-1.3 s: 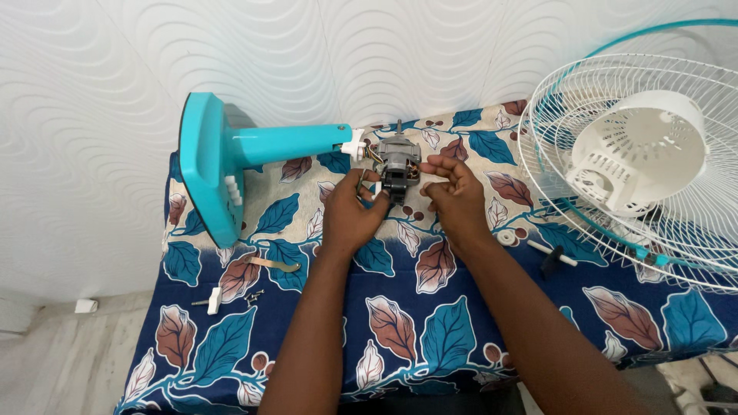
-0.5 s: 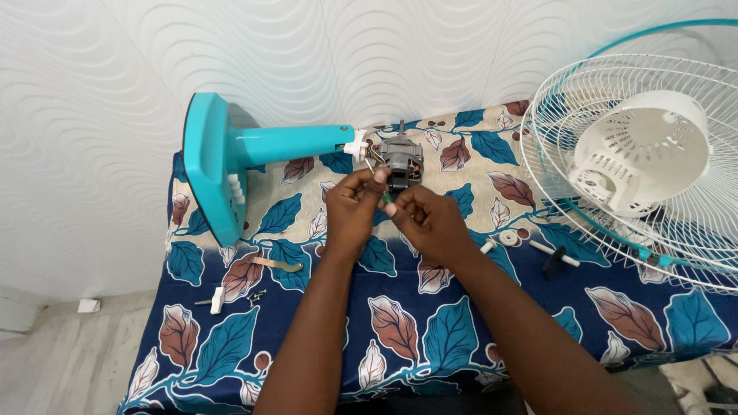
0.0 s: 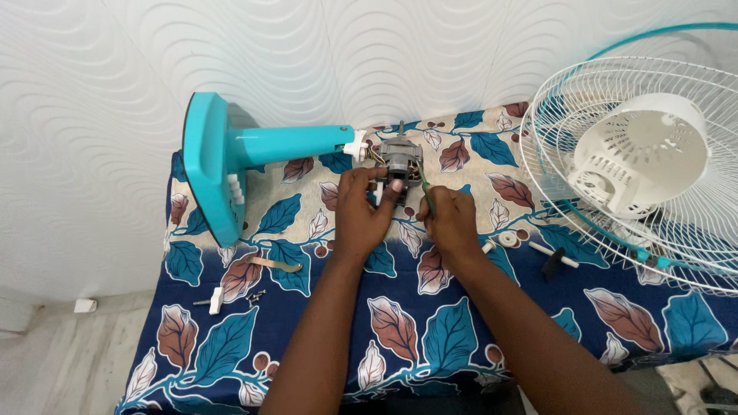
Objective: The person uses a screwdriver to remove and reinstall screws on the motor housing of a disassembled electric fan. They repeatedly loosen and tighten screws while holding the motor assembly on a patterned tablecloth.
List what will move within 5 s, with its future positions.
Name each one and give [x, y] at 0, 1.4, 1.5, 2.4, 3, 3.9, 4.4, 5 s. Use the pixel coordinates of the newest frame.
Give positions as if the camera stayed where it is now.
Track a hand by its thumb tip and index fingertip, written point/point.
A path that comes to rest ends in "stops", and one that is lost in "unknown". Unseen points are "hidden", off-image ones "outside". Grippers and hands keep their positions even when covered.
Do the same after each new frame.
green-handled screwdriver: [427, 190] [425, 181] [425, 181] [433, 190] [440, 189] [430, 178] [438, 184] [443, 189]
left hand: [400, 184]/[384, 172] [407, 190]/[380, 181] [407, 189]/[380, 181] [414, 198]/[381, 183] [419, 204]/[392, 183] [421, 203]/[394, 184] [421, 201]/[388, 181] [418, 205]/[389, 178]
right hand: [431, 186]/[422, 216] [429, 189]/[427, 221] [430, 190]/[427, 221] [440, 182]/[429, 200] [447, 178]/[433, 193] [424, 186]/[443, 201] [431, 185]/[445, 186] [437, 187]/[452, 196]

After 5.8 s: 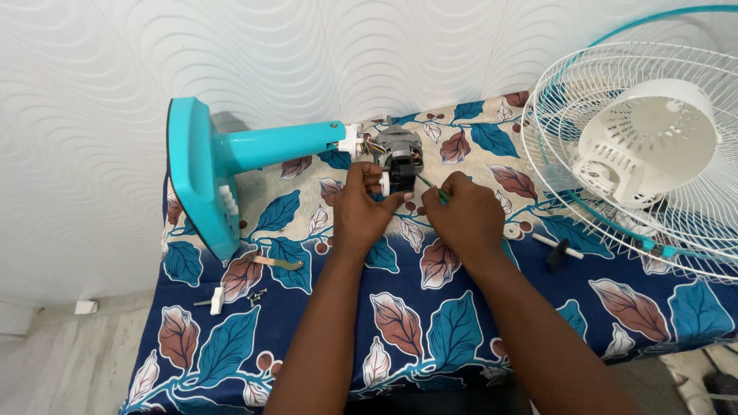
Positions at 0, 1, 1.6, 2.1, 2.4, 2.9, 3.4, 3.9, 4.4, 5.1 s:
green-handled screwdriver: [434, 189] [349, 167] [374, 172] [361, 178] [359, 180] [364, 180] [366, 177] [365, 178] [371, 175] [386, 169]
left hand: [412, 195]/[378, 170] [346, 161]/[356, 163] [379, 170]/[375, 152] [368, 176]/[363, 161] [366, 179]/[362, 164] [370, 181]/[367, 164] [371, 177]/[365, 162] [371, 175]/[367, 161] [374, 174]/[371, 159] [386, 177]/[378, 163]
right hand: [430, 192]/[447, 196] [391, 204]/[403, 166] [399, 197]/[404, 166] stops

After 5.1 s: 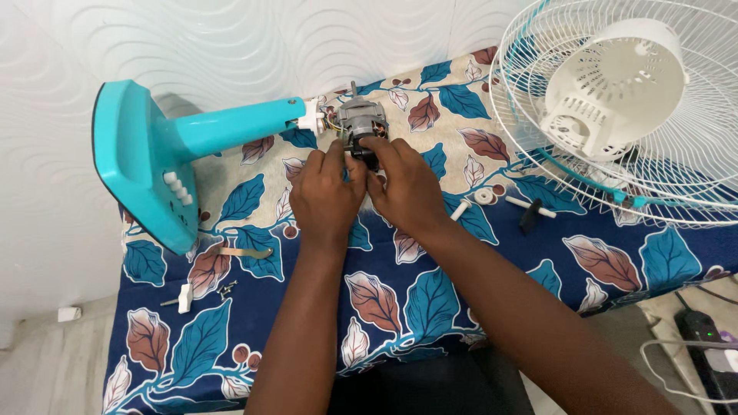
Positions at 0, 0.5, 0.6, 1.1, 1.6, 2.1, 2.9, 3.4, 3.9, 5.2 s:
green-handled screwdriver: [347, 148] [344, 149] [342, 149] [338, 153] [331, 163] [329, 163] [337, 163] [346, 181] [357, 203] [357, 203]
grey fan motor with black gearbox: [363, 128] [360, 130] [361, 130] [358, 128] [358, 130] [357, 132] [356, 135] [357, 145] stops
left hand: [348, 156]/[339, 141] [348, 158]/[338, 143] [348, 158]/[338, 144] [344, 152]/[336, 156] [334, 152]/[338, 160] [326, 153]/[337, 162] [339, 171]/[330, 174] [330, 166]/[323, 168] [323, 226]/[318, 229] [207, 266]/[250, 194]
right hand: [369, 175]/[364, 141] [366, 175]/[364, 141] [365, 174]/[365, 141] [363, 174]/[363, 140] [364, 176]/[362, 143] [363, 177]/[362, 145] [364, 179]/[362, 146] [420, 342]/[435, 335] [471, 388]/[483, 358] [483, 180]/[412, 160]

